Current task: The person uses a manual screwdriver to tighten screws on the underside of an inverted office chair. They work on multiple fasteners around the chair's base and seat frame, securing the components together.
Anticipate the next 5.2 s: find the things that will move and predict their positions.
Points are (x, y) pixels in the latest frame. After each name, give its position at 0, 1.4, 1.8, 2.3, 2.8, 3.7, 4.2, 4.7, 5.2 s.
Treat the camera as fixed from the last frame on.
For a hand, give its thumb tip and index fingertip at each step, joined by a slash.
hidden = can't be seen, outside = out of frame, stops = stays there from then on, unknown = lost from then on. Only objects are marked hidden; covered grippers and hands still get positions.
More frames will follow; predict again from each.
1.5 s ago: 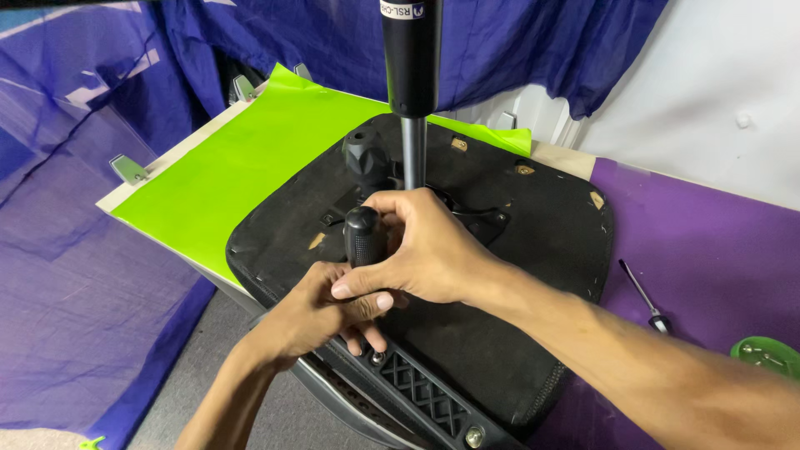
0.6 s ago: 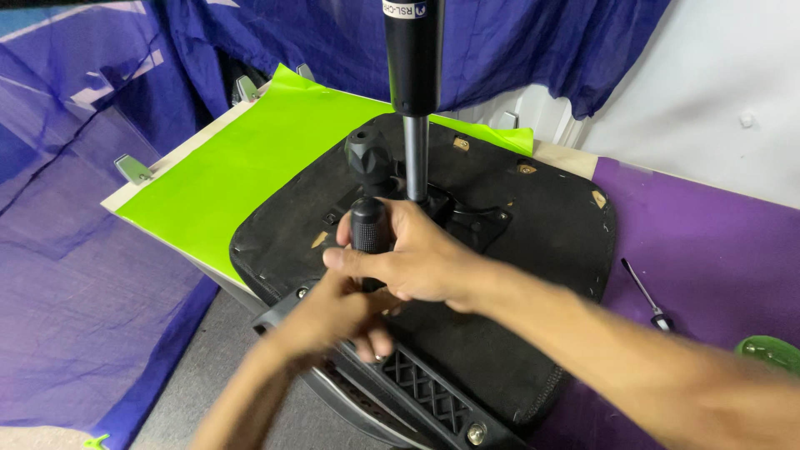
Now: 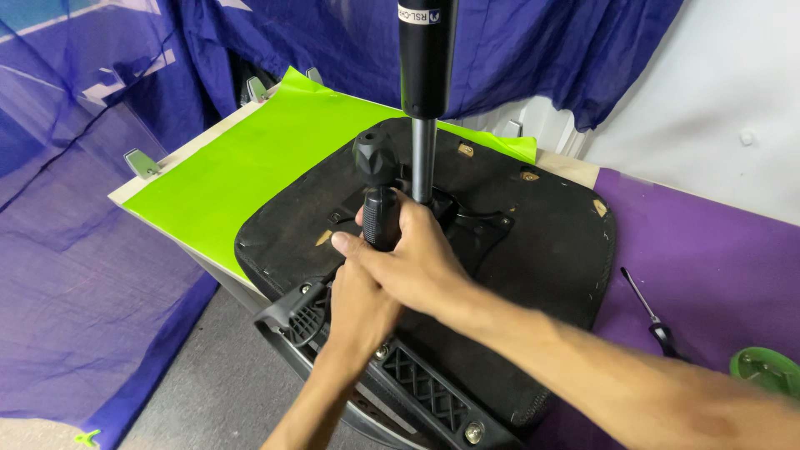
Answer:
black screwdriver with dimpled grip: (381, 250) (376, 249) (378, 264) (381, 255) (381, 250) (378, 261) (382, 268) (371, 267) (364, 254)
left hand: (404, 265)/(389, 248) (409, 267)/(384, 234) (416, 298)/(420, 299) (412, 276)/(402, 247) (412, 274)/(400, 232) (408, 302)/(404, 292) (405, 303)/(401, 311) (406, 293)/(402, 278) (399, 279)/(400, 289)
right hand: (335, 242)/(362, 222) (323, 245)/(354, 217) (321, 279)/(358, 263) (320, 253)/(357, 233) (334, 244)/(356, 225) (330, 267)/(352, 256) (352, 280)/(368, 248) (359, 280)/(345, 240) (343, 263)/(354, 236)

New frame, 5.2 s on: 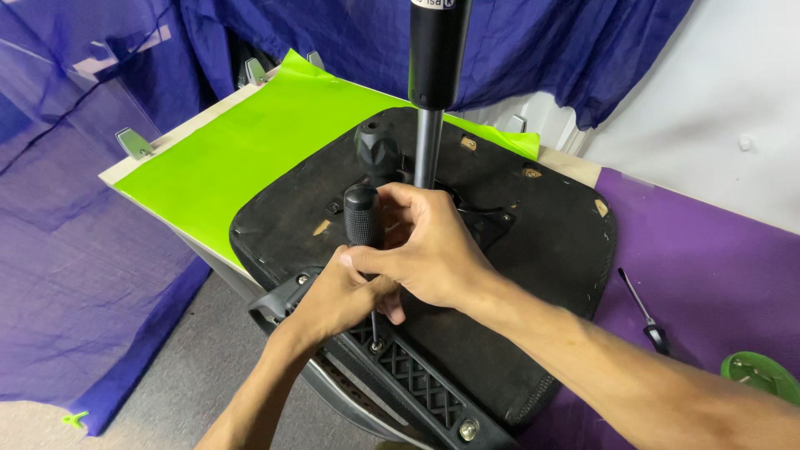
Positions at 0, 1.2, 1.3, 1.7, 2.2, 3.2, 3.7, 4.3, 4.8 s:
black screwdriver with dimpled grip: (366, 247) (391, 257) (391, 256) (377, 251) (387, 246) (389, 252) (395, 244) (388, 234) (392, 246)
left hand: (401, 273)/(400, 283) (404, 300)/(413, 293) (403, 301)/(404, 291) (413, 292)/(414, 288) (409, 288)/(386, 291) (402, 303)/(406, 310) (405, 292)/(402, 284) (395, 281)/(397, 289) (411, 297)/(419, 297)
right hand: (347, 257)/(358, 229) (378, 269)/(361, 235) (351, 269)/(366, 227) (365, 267)/(358, 223) (364, 254)/(380, 221) (347, 242)/(372, 250) (348, 240)/(375, 230) (345, 227)/(371, 219) (356, 246)/(372, 255)

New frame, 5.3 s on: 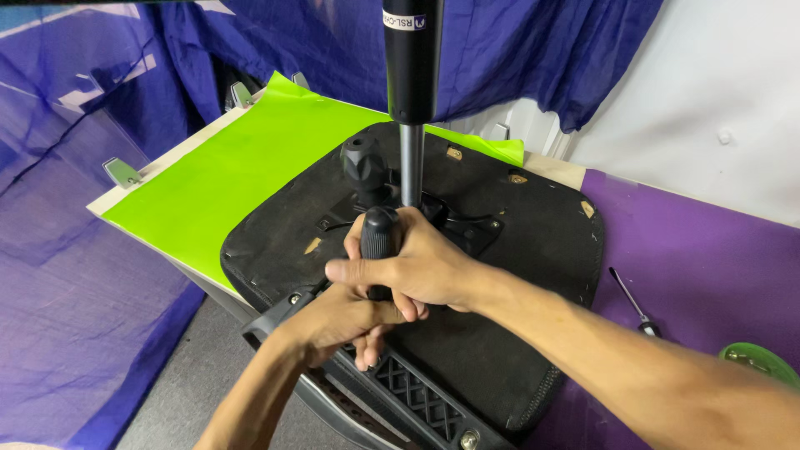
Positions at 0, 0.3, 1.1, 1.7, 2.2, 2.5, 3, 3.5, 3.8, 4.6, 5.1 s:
black screwdriver with dimpled grip: (379, 262) (369, 253) (381, 250) (370, 257) (369, 276) (363, 254) (372, 270) (383, 261) (385, 265) (375, 253) (381, 261)
left hand: (409, 312)/(412, 311) (391, 291)/(387, 266) (397, 289)/(396, 279) (393, 277)/(390, 258) (407, 314)/(405, 314) (387, 278)/(373, 247) (411, 312)/(414, 316) (406, 296)/(401, 289) (412, 308)/(418, 311) (399, 275)/(401, 274) (411, 306)/(412, 311)
right hand: (336, 271)/(363, 273) (331, 261)/(356, 255) (328, 248)/(362, 243) (325, 271)/(353, 234) (345, 309)/(355, 290) (325, 273)/(337, 231) (336, 295)/(359, 283) (339, 244)/(364, 252) (344, 273)/(366, 272) (336, 252)/(359, 234) (331, 255)/(367, 269)

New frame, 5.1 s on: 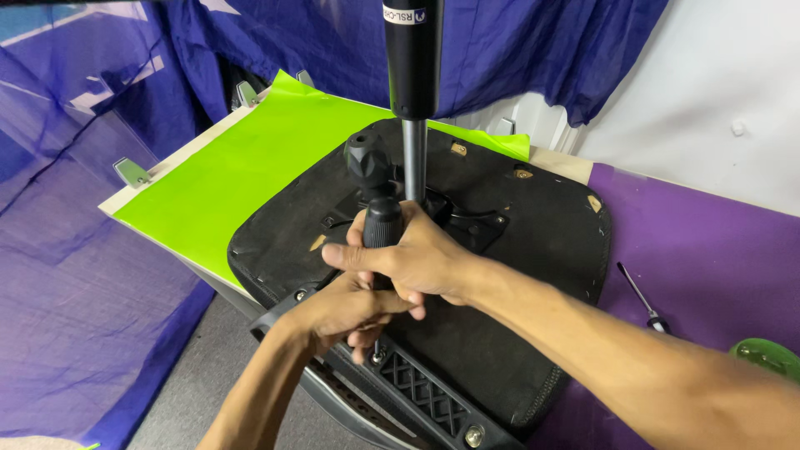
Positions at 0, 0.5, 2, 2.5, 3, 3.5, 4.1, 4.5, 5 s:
black screwdriver with dimpled grip: (381, 259) (384, 247) (396, 258) (381, 252) (389, 268) (399, 253) (389, 252) (434, 221) (475, 292)
left hand: (413, 303)/(414, 308) (407, 276)/(407, 292) (424, 287)/(424, 293) (402, 280)/(396, 236) (427, 311)/(422, 329) (428, 291)/(421, 297) (407, 288)/(401, 259) (391, 306)/(391, 271) (370, 375)/(370, 342)
right hand: (331, 253)/(368, 267) (336, 242)/(368, 244) (342, 252)/(380, 255) (335, 259)/(364, 236) (341, 297)/(375, 281) (345, 248)/(385, 251) (342, 261)/(375, 249) (399, 197)/(412, 203) (436, 310)/(445, 263)

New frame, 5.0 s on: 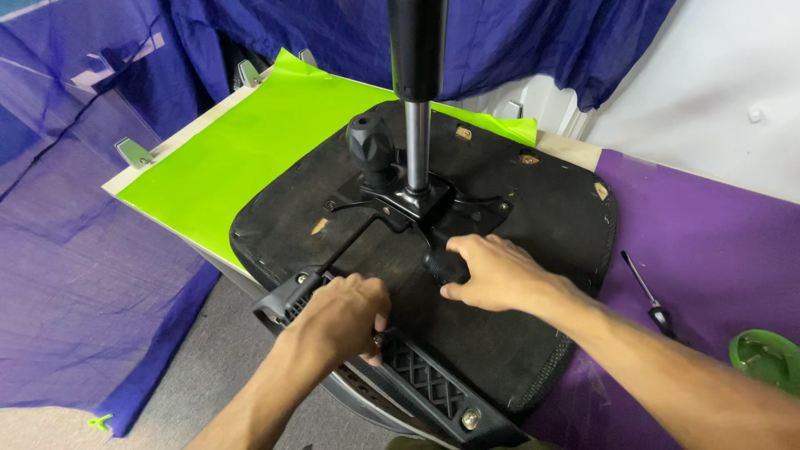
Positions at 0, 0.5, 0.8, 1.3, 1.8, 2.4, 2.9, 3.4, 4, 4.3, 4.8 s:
black screwdriver with dimpled grip: (481, 275) (480, 285) (477, 285) (389, 235) (373, 240) (526, 234) (541, 227) (523, 211) stops
black flathead screwdriver with lettered handle: (659, 311) (659, 311) (659, 311) (659, 311) (659, 311) (659, 311) (659, 311) (665, 322) (590, 242) (525, 274) (512, 217)
left hand: (375, 355)/(375, 322) (374, 325)/(375, 319) (381, 334)/(374, 317) (397, 291)/(400, 238) (398, 296)/(400, 278) (501, 266)/(498, 249) (532, 258)/(517, 235) (528, 255)/(504, 233) (489, 222)/(482, 223) (445, 226)/(438, 223) (419, 258)/(410, 242)
right hand: (442, 292)/(451, 245) (437, 299)/(442, 276) (435, 300)/(439, 277) (366, 247)/(391, 222) (342, 252)/(370, 231) (531, 257)/(526, 225) (567, 247)/(538, 211) (642, 314)/(651, 302) (543, 252)/(506, 208) (510, 323)/(463, 244) (439, 221)/(445, 197)

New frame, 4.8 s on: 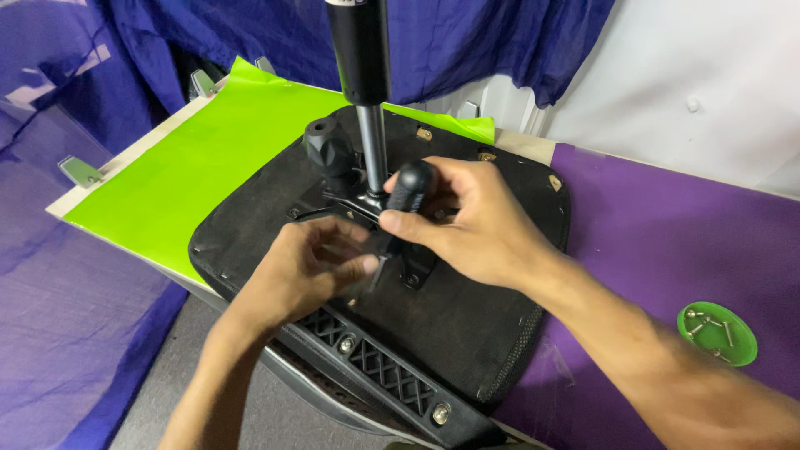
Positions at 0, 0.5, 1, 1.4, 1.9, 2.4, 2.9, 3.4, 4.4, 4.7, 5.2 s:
black flathead screwdriver with lettered handle: (401, 216) (326, 260) (310, 265) (304, 267) (290, 264) (291, 266) (290, 269) (296, 275) (309, 268) (308, 275) (298, 293)
left hand: (373, 263)/(366, 248) (363, 313)/(361, 314) (355, 319)/(370, 306) (357, 318)/(365, 304) (352, 307)/(365, 293) (341, 305)/(356, 309) (350, 302)/(356, 288) (351, 298)/(357, 287) (362, 280)/(362, 258) (367, 258)/(367, 242) (365, 273)/(370, 282)
right hand: (386, 224)/(392, 201) (320, 262)/(323, 229) (298, 297)/(317, 253) (296, 299)/(302, 254) (304, 294)/(283, 242) (285, 296)/(297, 271) (303, 293)/(269, 248) (287, 292)/(298, 272) (295, 257)/(315, 234) (297, 256)/(319, 221) (289, 275)/(308, 241)

